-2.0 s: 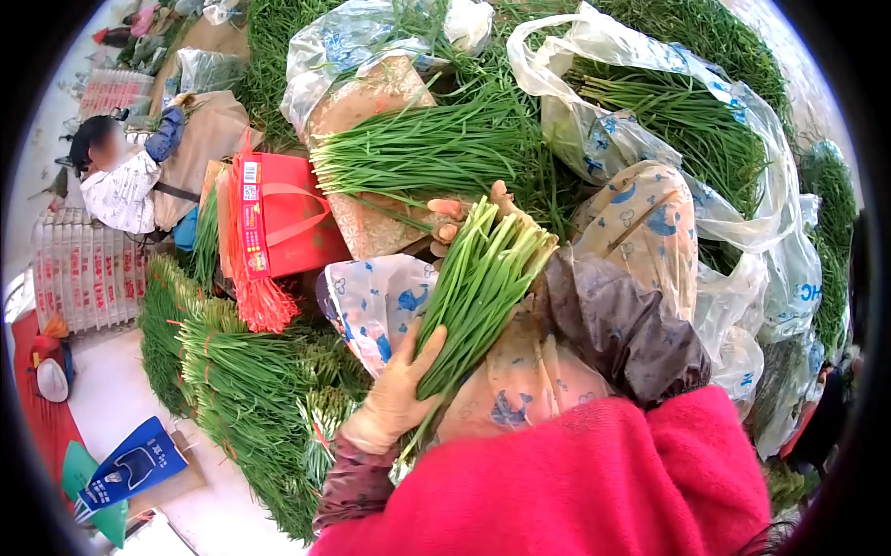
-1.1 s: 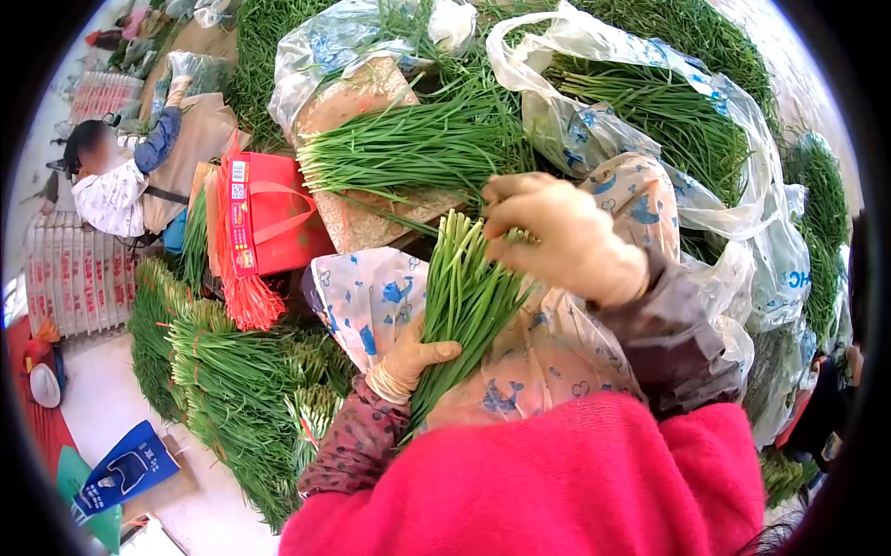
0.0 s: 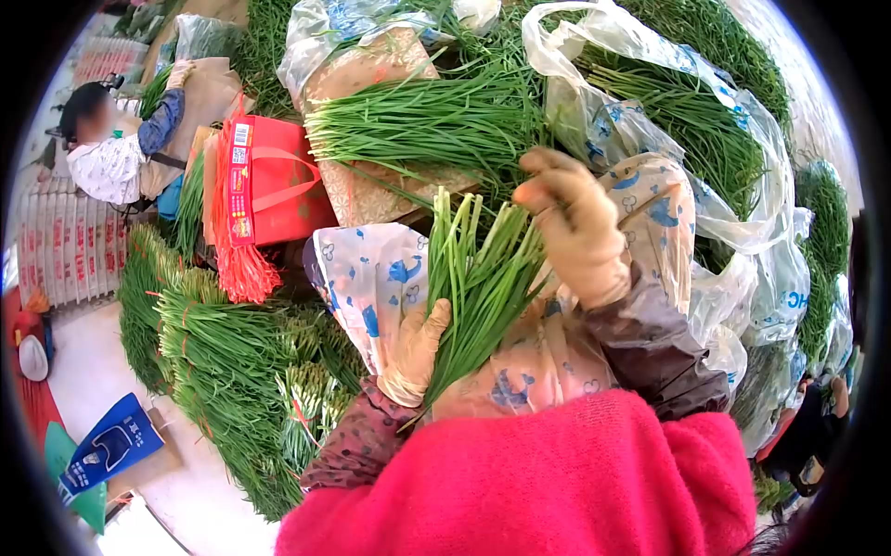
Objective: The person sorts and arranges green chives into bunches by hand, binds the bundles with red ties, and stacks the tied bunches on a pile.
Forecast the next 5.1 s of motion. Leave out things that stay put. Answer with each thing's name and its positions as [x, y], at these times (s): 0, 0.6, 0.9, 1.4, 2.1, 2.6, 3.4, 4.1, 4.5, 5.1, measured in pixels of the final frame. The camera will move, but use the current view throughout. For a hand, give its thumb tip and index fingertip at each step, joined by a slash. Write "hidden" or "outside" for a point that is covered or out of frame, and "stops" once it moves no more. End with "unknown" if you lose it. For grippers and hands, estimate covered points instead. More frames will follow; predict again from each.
bunch of green chives: [476, 285] [464, 285] [470, 269] [456, 281] [458, 282] [465, 287] [463, 292] [511, 130] [330, 388] [341, 224]
left hand: [443, 301]/[458, 298] [443, 303]/[450, 292] [446, 300]/[445, 287] [439, 292]/[441, 274] [461, 321]/[449, 288] [455, 315]/[459, 284] [449, 331]/[466, 304] [441, 315]/[428, 275] [406, 384]/[337, 174] [343, 213]/[339, 201]
right hand: [527, 195]/[532, 184] [506, 262]/[505, 238] [469, 379]/[467, 367] [712, 327]/[696, 328] [448, 249]/[452, 231] [577, 263]/[555, 193] [501, 292]/[459, 181] unknown

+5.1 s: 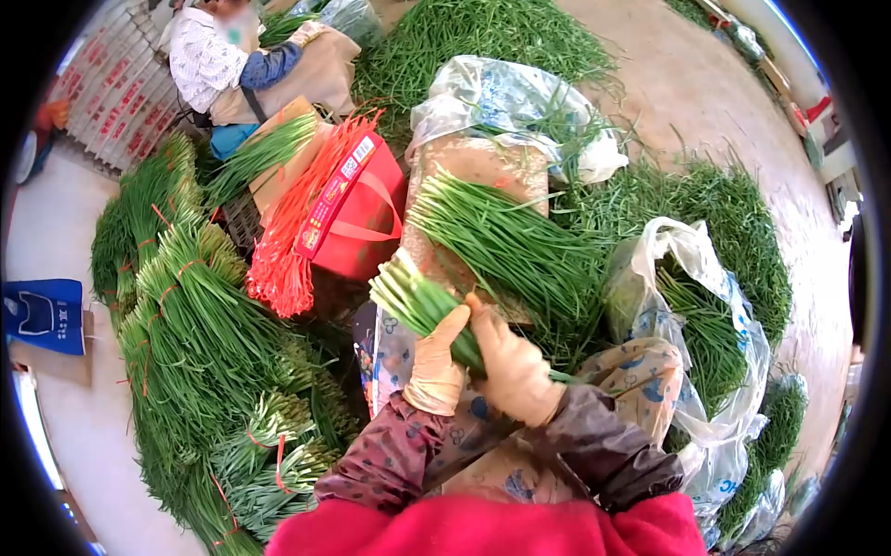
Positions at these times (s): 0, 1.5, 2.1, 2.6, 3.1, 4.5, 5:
bunch of green chives: [445, 317] [493, 242] [496, 244] [497, 230] [486, 234] [504, 230] [518, 230]
red tie: hidden hidden hidden [524, 176] hidden [474, 189] [472, 204]
left hand: [458, 311]/[452, 294] [466, 229]/[482, 202] [474, 230]/[482, 206] [478, 222]/[485, 200] [475, 222]/[483, 199] [423, 280]/[429, 278] [480, 213]/[476, 233]
right hand: [478, 376]/[481, 298] [503, 205]/[510, 203] [446, 181]/[448, 184] [522, 174]/[524, 177] [494, 184]/[494, 185] [480, 187]/[483, 190] [480, 189]/[487, 185]

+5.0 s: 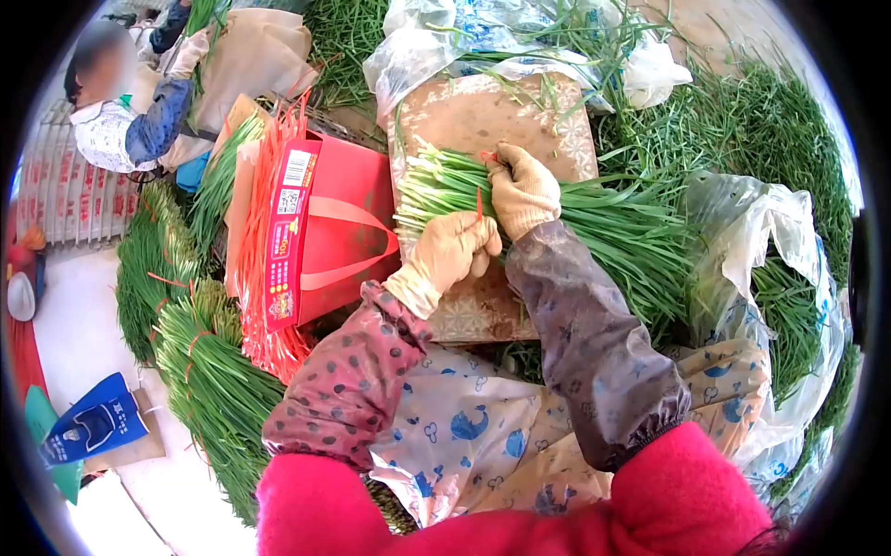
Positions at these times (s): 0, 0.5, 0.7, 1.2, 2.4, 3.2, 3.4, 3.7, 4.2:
bunch of green chives: [557, 222] [569, 223] [570, 224] [566, 227] [562, 230] [530, 170] [508, 219] [580, 158] [553, 169]
red tie: [480, 195] [492, 165] [491, 167] [487, 180] hidden [478, 245] [486, 236] [497, 223] [496, 202]
left hand: [492, 219]/[493, 249] [498, 189]/[495, 217] [497, 188]/[492, 215] [503, 195]/[501, 220] [496, 201]/[497, 192] [424, 192]/[434, 201] [453, 201]/[452, 180] [456, 178]/[466, 170] [488, 189]/[486, 171]
right hand: [489, 161]/[499, 150] [497, 160]/[498, 149] [498, 164]/[497, 152] [490, 171]/[491, 165] [494, 281]/[470, 234] [719, 79]/outside [558, 212]/[492, 171] [722, 123]/[673, 29] [510, 217]/[517, 212]

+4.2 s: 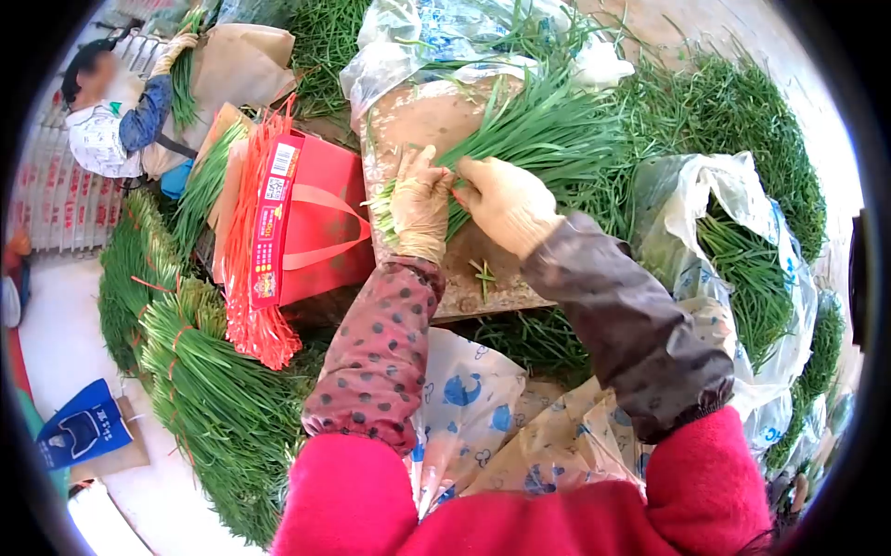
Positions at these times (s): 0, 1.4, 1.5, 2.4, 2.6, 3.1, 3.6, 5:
bunch of green chives: [501, 150] [514, 156] [508, 159] [541, 187] [527, 189] [539, 188] [528, 185] [532, 190]
red tie: [454, 181] [453, 185] hidden hidden hidden [513, 261] [496, 253] [490, 245]
left hand: [448, 173]/[445, 157] [472, 242]/[426, 166] [456, 231]/[424, 180] [477, 253]/[468, 214] [471, 247]/[455, 209] [480, 264]/[456, 202] stops
right hand: [464, 188]/[471, 185] [430, 155]/[431, 153] [413, 164]/[413, 161] [458, 215]/[453, 202] [453, 237]/[452, 225] [536, 327]/[533, 294] [542, 223]/[548, 220] [575, 234]/[570, 221]

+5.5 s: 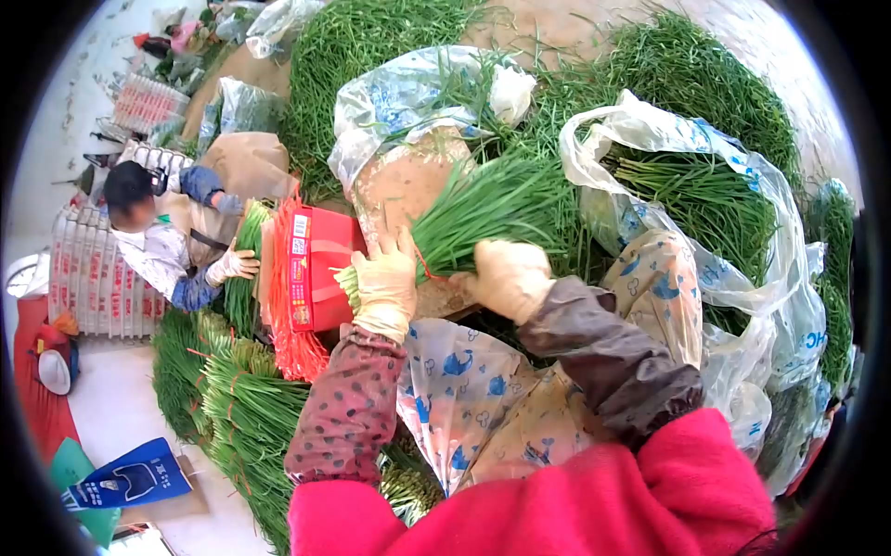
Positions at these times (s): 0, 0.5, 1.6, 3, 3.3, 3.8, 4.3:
bunch of green chives: [459, 225] [487, 337] [427, 356] [398, 433] [399, 437] [383, 440] [372, 448]
red tie: [422, 261] [408, 351] hidden [341, 439] stops
left hand: [398, 276]/[398, 225] [388, 357]/[405, 326] [346, 402]/[349, 384] [333, 454]/[344, 448] [333, 457]/[343, 452] [341, 452]/[341, 446] [340, 453]/[342, 447]
right hand: [462, 281]/[491, 269] [494, 444]/[496, 433] [428, 486]/[409, 480] [513, 292]/[507, 281] [465, 368]/[445, 359] [421, 399]/[402, 394] [440, 234]/[448, 233]

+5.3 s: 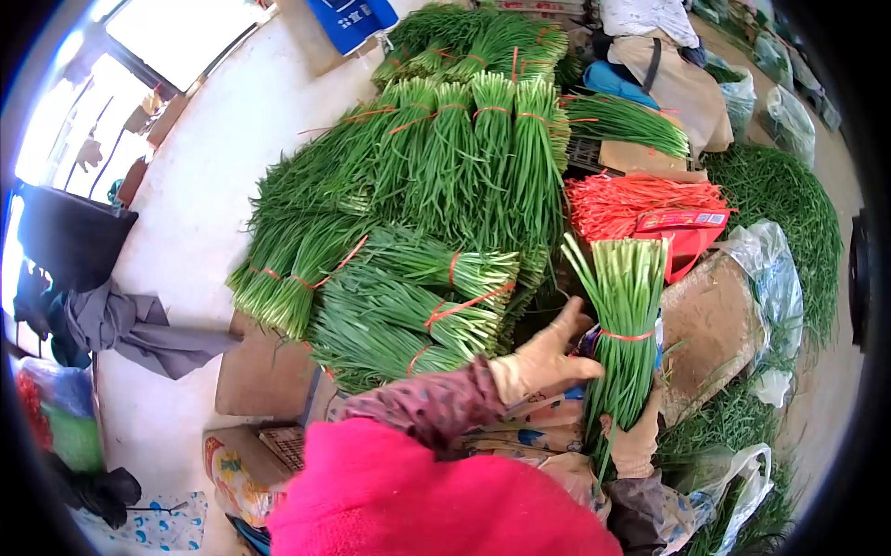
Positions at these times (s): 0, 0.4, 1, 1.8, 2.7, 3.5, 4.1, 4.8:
bunch of green chives: [624, 347] [643, 322] [612, 218] [548, 228] [226, 208] hidden hidden hidden
red tie: [625, 335] [643, 308] [620, 185] [542, 205] [201, 239] hidden hidden hidden
left hand: [599, 378]/[587, 302] [657, 413]/[661, 333] [622, 300]/[592, 191] [560, 341]/[508, 212] [234, 198]/[242, 211] [463, 169]/[470, 148] [728, 482]/[734, 493] [753, 472]/[779, 460]
right hand: [608, 417]/[659, 369] [626, 412]/[679, 371] [723, 401]/[777, 357] [575, 351]/[602, 293] [656, 373]/[660, 339] [634, 455]/[649, 434] outside [737, 505]/[753, 498]

